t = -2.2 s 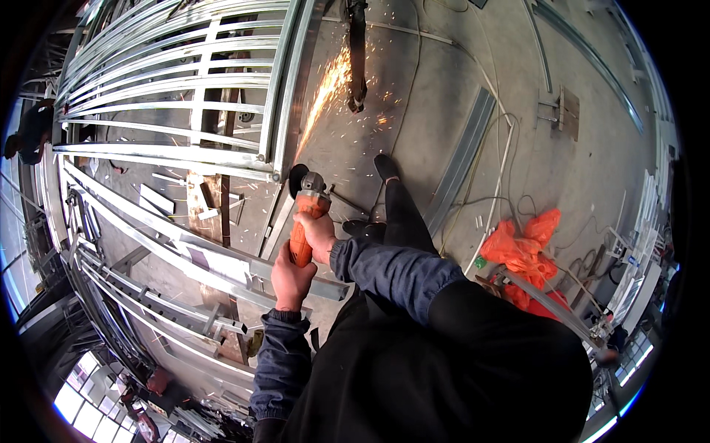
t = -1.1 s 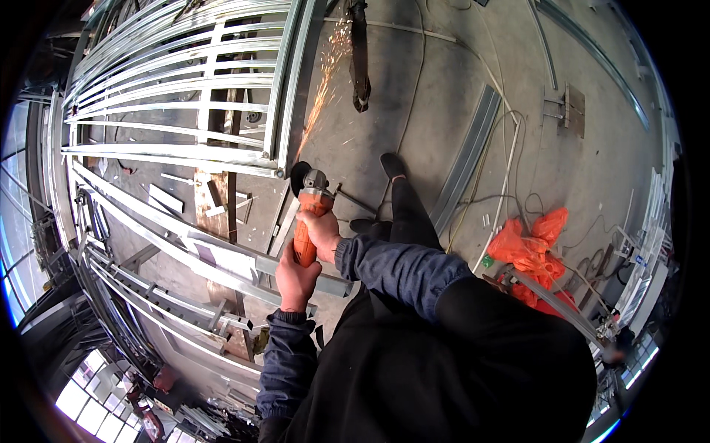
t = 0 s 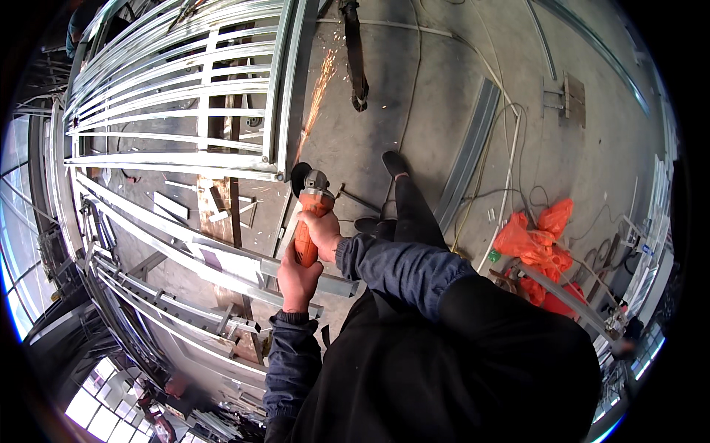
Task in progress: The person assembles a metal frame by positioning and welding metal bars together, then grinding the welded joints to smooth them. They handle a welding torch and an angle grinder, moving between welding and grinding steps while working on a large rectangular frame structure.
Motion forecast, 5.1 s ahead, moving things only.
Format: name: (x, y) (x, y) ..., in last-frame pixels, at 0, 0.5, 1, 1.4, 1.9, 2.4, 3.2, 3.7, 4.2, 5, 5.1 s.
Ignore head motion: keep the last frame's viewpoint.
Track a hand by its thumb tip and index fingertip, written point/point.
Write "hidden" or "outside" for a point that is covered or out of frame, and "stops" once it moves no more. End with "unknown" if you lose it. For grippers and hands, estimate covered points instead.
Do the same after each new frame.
orange corded angle grinder: (313, 212) (317, 213) (316, 212) (333, 219) (345, 206) (351, 195) (350, 190) (348, 193) stops
left hand: (317, 262)/(298, 241) (323, 261)/(307, 246) (323, 262)/(303, 245) (344, 263)/(325, 253) (369, 250)/(347, 246) (393, 229)/(378, 230) (391, 220)/(377, 224) (390, 221)/(376, 226) (388, 224)/(375, 229) stops
right hand: (300, 214)/(303, 210) (306, 215)/(307, 215) (305, 214)/(304, 215) (326, 220)/(321, 225) (336, 214)/(339, 211) (347, 209)/(350, 207) stops

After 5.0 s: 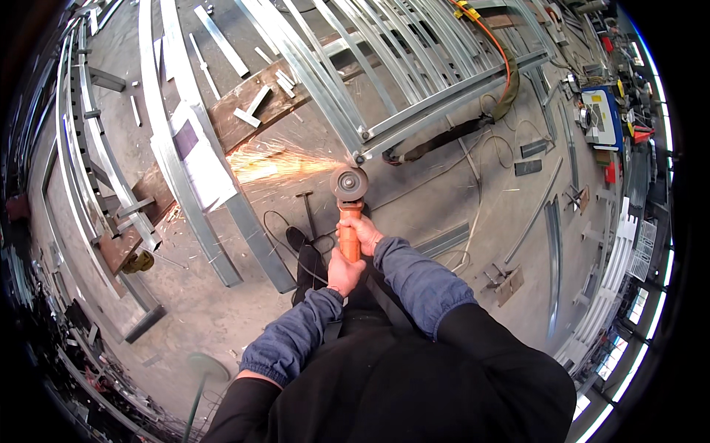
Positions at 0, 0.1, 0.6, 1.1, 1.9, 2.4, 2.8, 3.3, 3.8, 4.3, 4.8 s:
orange corded angle grinder: (351, 213) (350, 213) (339, 218) (343, 209) (345, 209) (346, 210) (347, 212) (346, 211) (342, 212) (344, 233) (388, 218)
left hand: (361, 260)/(343, 254) (361, 260)/(343, 253) (357, 262)/(339, 254) (351, 260)/(337, 251) (356, 258)/(340, 250) (358, 259)/(342, 251) (358, 259)/(342, 250) (359, 257)/(340, 246) (354, 257)/(336, 245) (334, 281)/(331, 273) (367, 264)/(362, 247)
right hand: (343, 220)/(339, 222) (343, 219)/(339, 221) (331, 225)/(331, 222) (333, 216)/(335, 215) (337, 215)/(336, 213) (338, 218)/(337, 215) (337, 219)/(337, 216) (337, 218)/(336, 212) (331, 219)/(330, 215) (329, 232)/(328, 232) (384, 213)/(372, 209)

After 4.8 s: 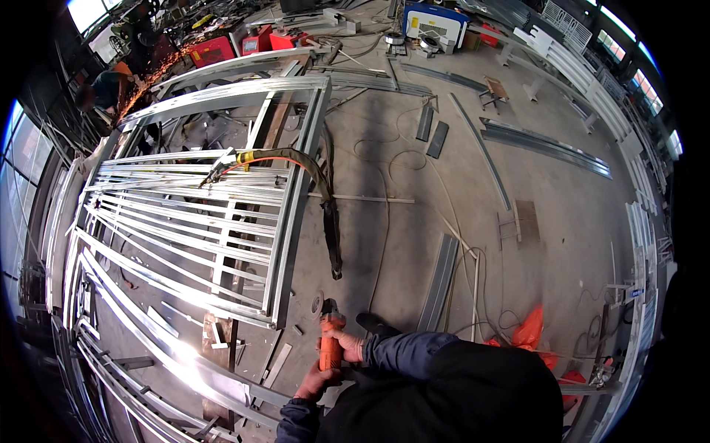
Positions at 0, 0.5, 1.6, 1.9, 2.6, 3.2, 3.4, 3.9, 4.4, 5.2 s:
orange corded angle grinder: (331, 332) (342, 313) (335, 330) (334, 325) (341, 318) (331, 304) (334, 314) (349, 341) (356, 360) outside
left hand: (337, 369)/(334, 361) (348, 356)/(337, 337) (340, 380)/(333, 360) (341, 389)/(312, 381) (363, 415)/(358, 417) outside outside outside outside outside
right hand: (325, 332)/(321, 335) (333, 303)/(333, 310) (324, 323)/(325, 334) (322, 316)/(320, 326) (328, 306)/(331, 312) (325, 286)/(325, 290) (328, 289)/(328, 296) (339, 316)/(343, 324) (346, 340)/(349, 341) (359, 388)/(363, 386)

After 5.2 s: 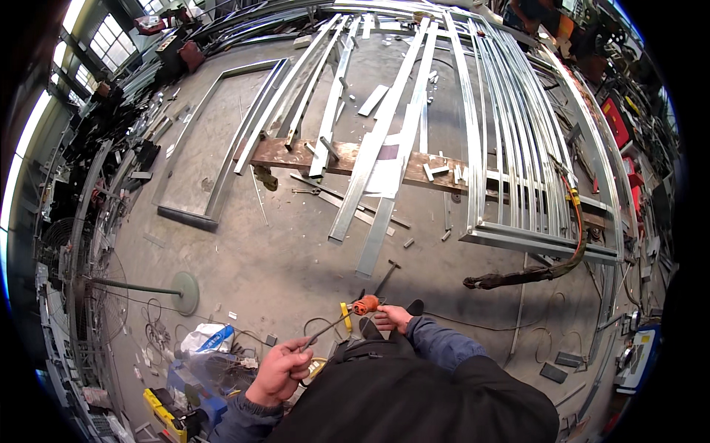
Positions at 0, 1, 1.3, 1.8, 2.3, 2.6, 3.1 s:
orange corded angle grinder: (367, 303) (285, 314) (282, 322) (314, 322) hidden hidden hidden
left hand: (305, 353)/(312, 344) (242, 319)/(238, 325) (245, 331)/(247, 333) (271, 334)/(269, 330) (409, 263)/(406, 256) (447, 217)/(441, 211) (466, 186)/(446, 180)
right hand: (380, 306)/(377, 309) (459, 331)/(459, 323) (452, 324)/(454, 317) (468, 317)/(469, 311) (515, 302)/(511, 299) (524, 278)/(519, 275) (533, 302)/(529, 301)

